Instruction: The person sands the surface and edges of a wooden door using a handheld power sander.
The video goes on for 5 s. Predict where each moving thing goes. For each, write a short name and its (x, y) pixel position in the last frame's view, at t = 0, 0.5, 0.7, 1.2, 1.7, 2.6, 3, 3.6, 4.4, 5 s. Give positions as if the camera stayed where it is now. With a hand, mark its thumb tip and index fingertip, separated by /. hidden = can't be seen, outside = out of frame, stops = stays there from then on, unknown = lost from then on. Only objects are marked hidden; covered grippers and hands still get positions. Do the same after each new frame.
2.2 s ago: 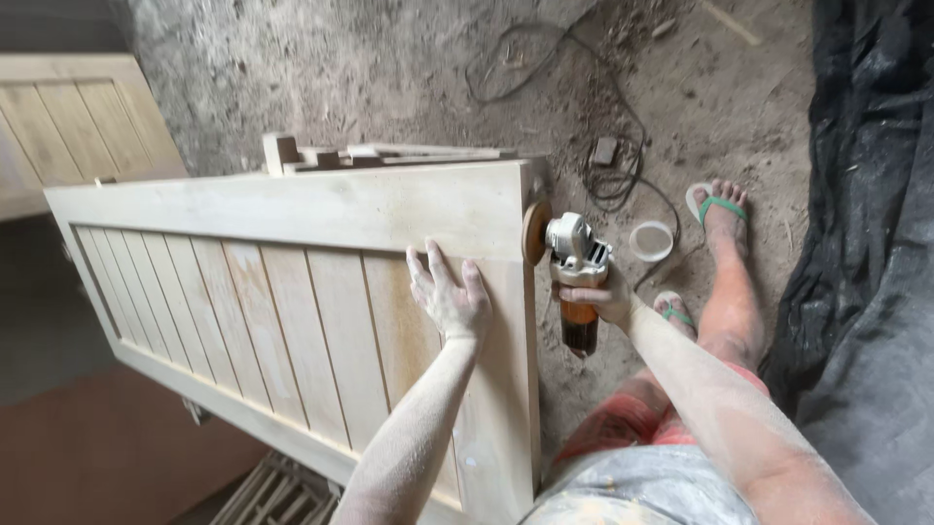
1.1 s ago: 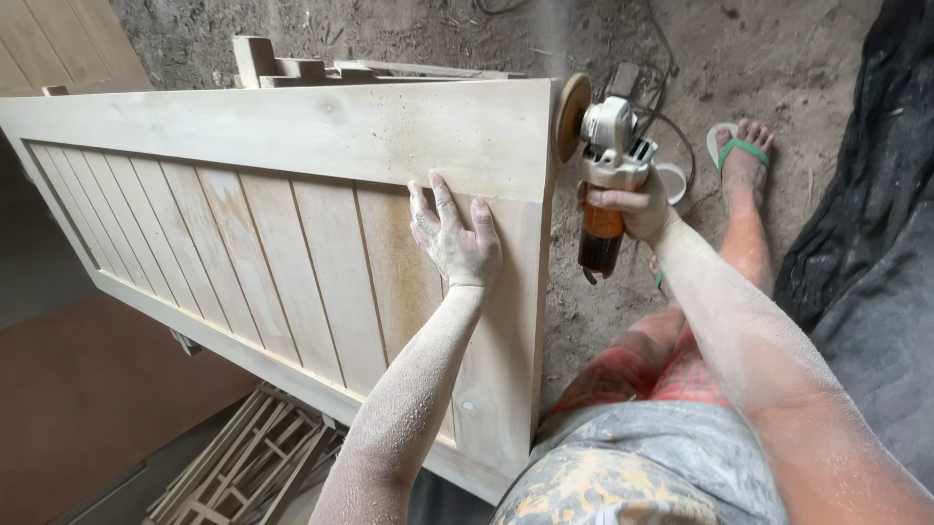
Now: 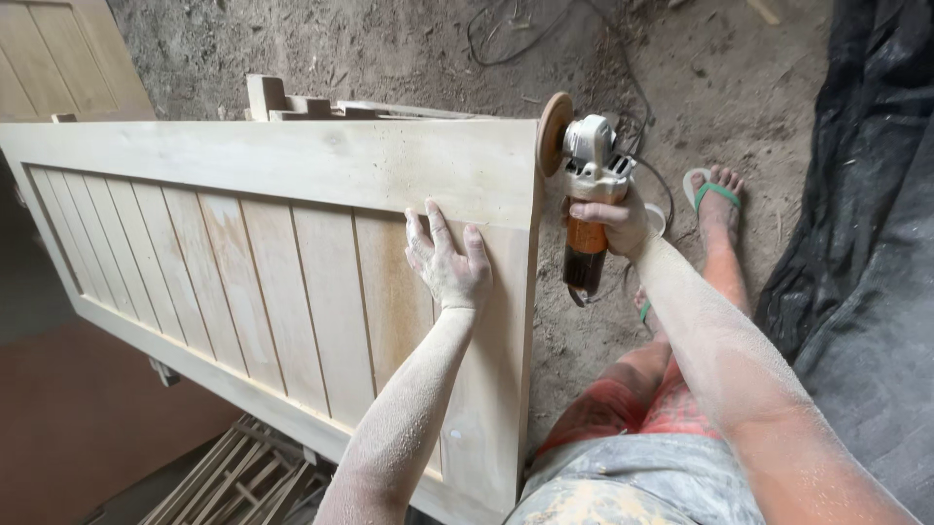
orange angle grinder with sanding disc: (590, 197) (617, 205) (631, 314) (589, 436) (554, 358) (566, 253) (557, 350) (560, 309) (568, 253) (568, 254)
left hand: (472, 227)/(425, 201) (474, 222)/(425, 196) (464, 238)/(422, 214) (603, 502)/(621, 469) (556, 419)/(566, 384) (565, 298)/(577, 289) (564, 413)/(578, 392) (572, 370)/(580, 334) (578, 309)/(589, 289) (584, 312)/(592, 283)
right hand: (580, 217)/(578, 198) (622, 188)/(604, 174) (637, 298)/(621, 267) (583, 427)/(578, 410) (559, 316)/(549, 319) (570, 203)/(557, 222) (557, 306)/(550, 316) (550, 266)/(552, 264) (558, 204)/(560, 217) (556, 202)/(557, 212)

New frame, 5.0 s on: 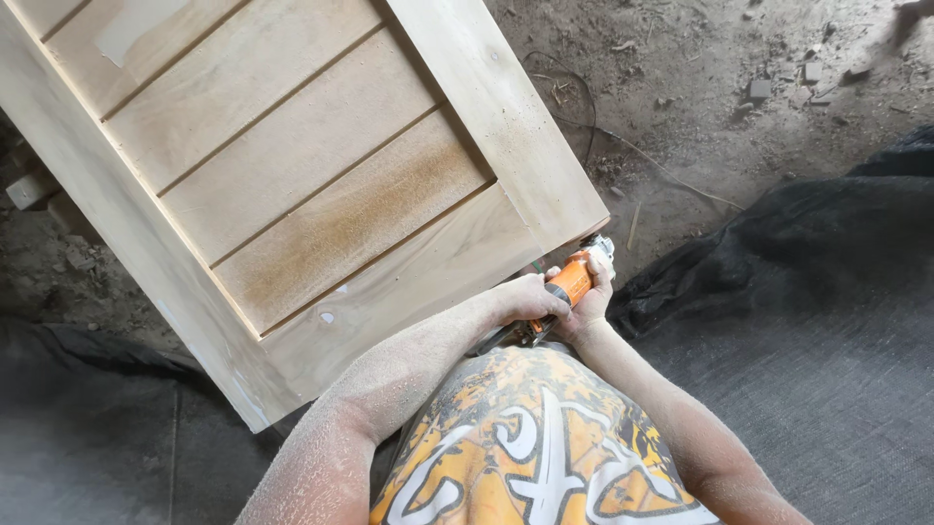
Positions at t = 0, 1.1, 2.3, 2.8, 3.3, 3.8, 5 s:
orange angle grinder with sanding disc: (571, 283) (577, 276) outside outside outside outside (559, 305)
left hand: (567, 319)/(561, 305) (578, 305)/(568, 301) outside outside outside outside (558, 333)/(551, 334)
right hand: (594, 256)/(576, 256) (596, 250)/(578, 254) outside outside outside outside (569, 293)/(548, 289)

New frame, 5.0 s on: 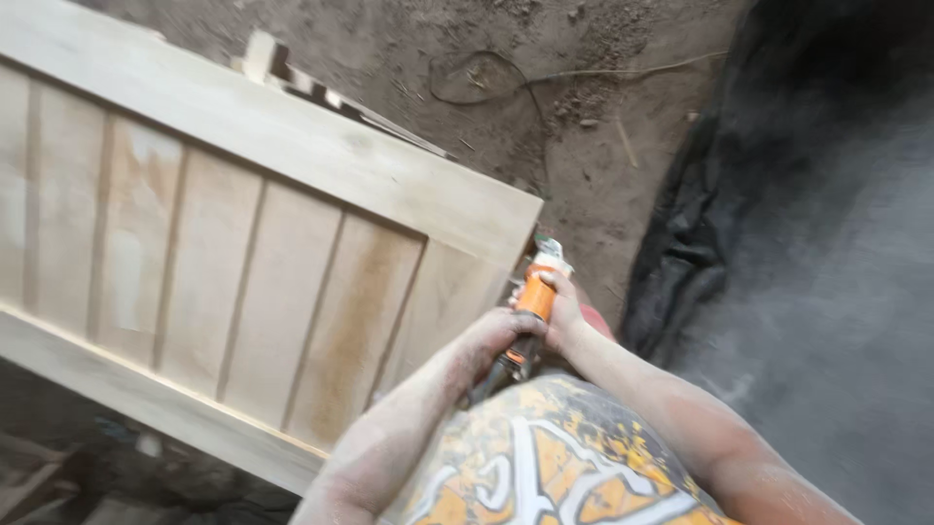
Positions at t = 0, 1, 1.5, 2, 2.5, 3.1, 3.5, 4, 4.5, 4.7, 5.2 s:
orange angle grinder with sanding disc: (537, 296) (542, 276) (525, 317) (483, 411) (465, 448) (529, 308) (515, 348) (456, 484) outside outside outside
left hand: (542, 329)/(542, 329) (553, 305)/(549, 311) (532, 348)/(533, 346) (488, 446)/(493, 434) (469, 490)/(473, 479) (533, 346)/(533, 341) (521, 386)/(521, 378) (468, 524)/(470, 504) outside outside outside
right hand: (543, 277)/(527, 283) (544, 254)/(527, 262) (529, 285)/(515, 290) (483, 384)/(475, 386) (468, 417)/(456, 427) (534, 276)/(524, 275) (518, 316)/(509, 313) (455, 465)/(453, 452) (429, 510)/(426, 501) (430, 517)/(425, 517) (427, 520)/(420, 521)

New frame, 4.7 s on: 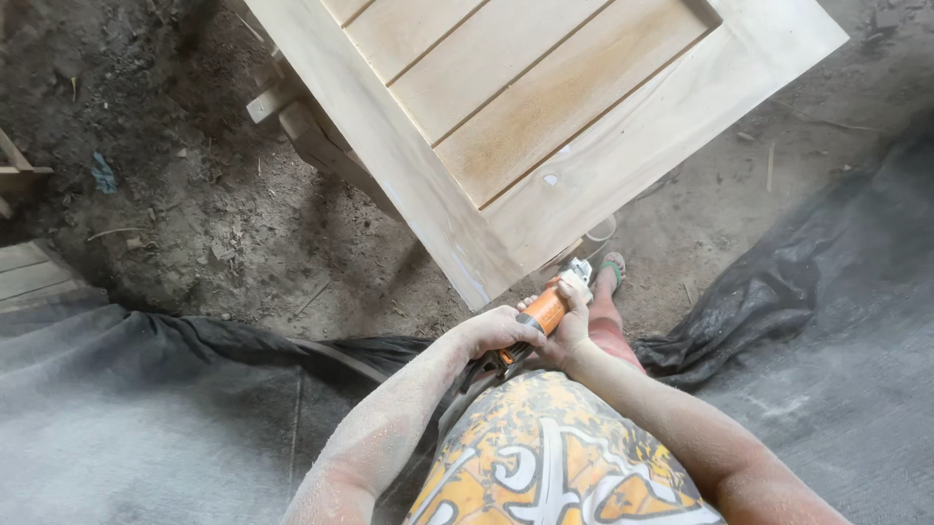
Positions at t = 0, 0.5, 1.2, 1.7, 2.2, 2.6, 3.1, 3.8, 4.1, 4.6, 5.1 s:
orange angle grinder with sanding disc: (546, 311) (531, 320) (561, 297) (520, 327) (514, 323) (518, 319) (521, 313) (529, 312) (524, 317) (532, 313) (574, 283)
left hand: (542, 347)/(538, 342) (528, 348)/(527, 346) (561, 323)/(556, 324) (513, 363)/(511, 358) (510, 350)/(507, 350) (516, 347)/(514, 344) (517, 343)/(516, 335) (524, 340)/(524, 338) (520, 343)/(520, 337) (532, 337)/(528, 335) (577, 304)/(570, 308)
right hand: (562, 286)/(540, 296) (548, 293)/(527, 302) (575, 275)/(555, 281) (537, 305)/(520, 308) (529, 301)/(515, 303) (536, 295)/(509, 306) (539, 288)/(522, 292) (546, 288)/(524, 298) (541, 288)/(524, 295) (547, 288)/(531, 294) (587, 261)/(572, 268)

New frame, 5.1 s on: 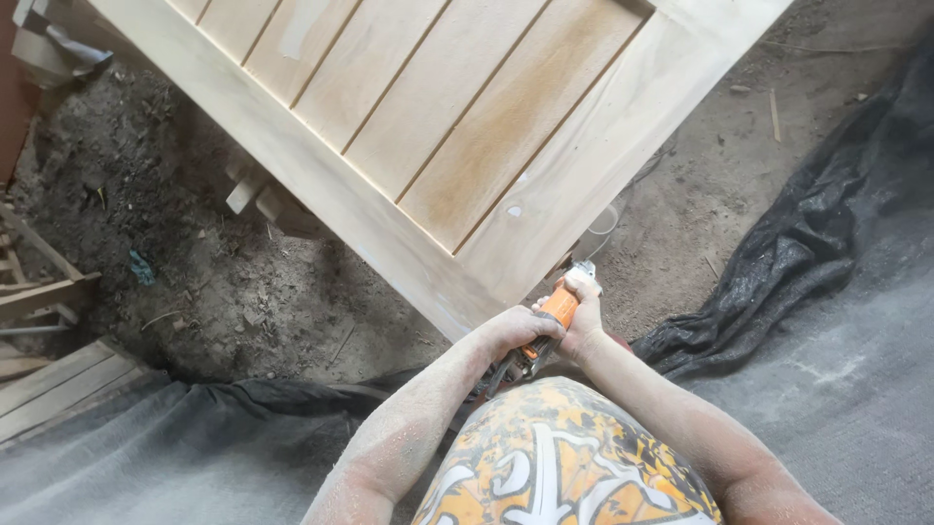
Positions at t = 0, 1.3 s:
orange angle grinder with sanding disc: (559, 306) (479, 391)
left hand: (561, 332)/(558, 334) (474, 432)/(475, 422)
right hand: (569, 279)/(557, 288) (492, 365)/(485, 364)

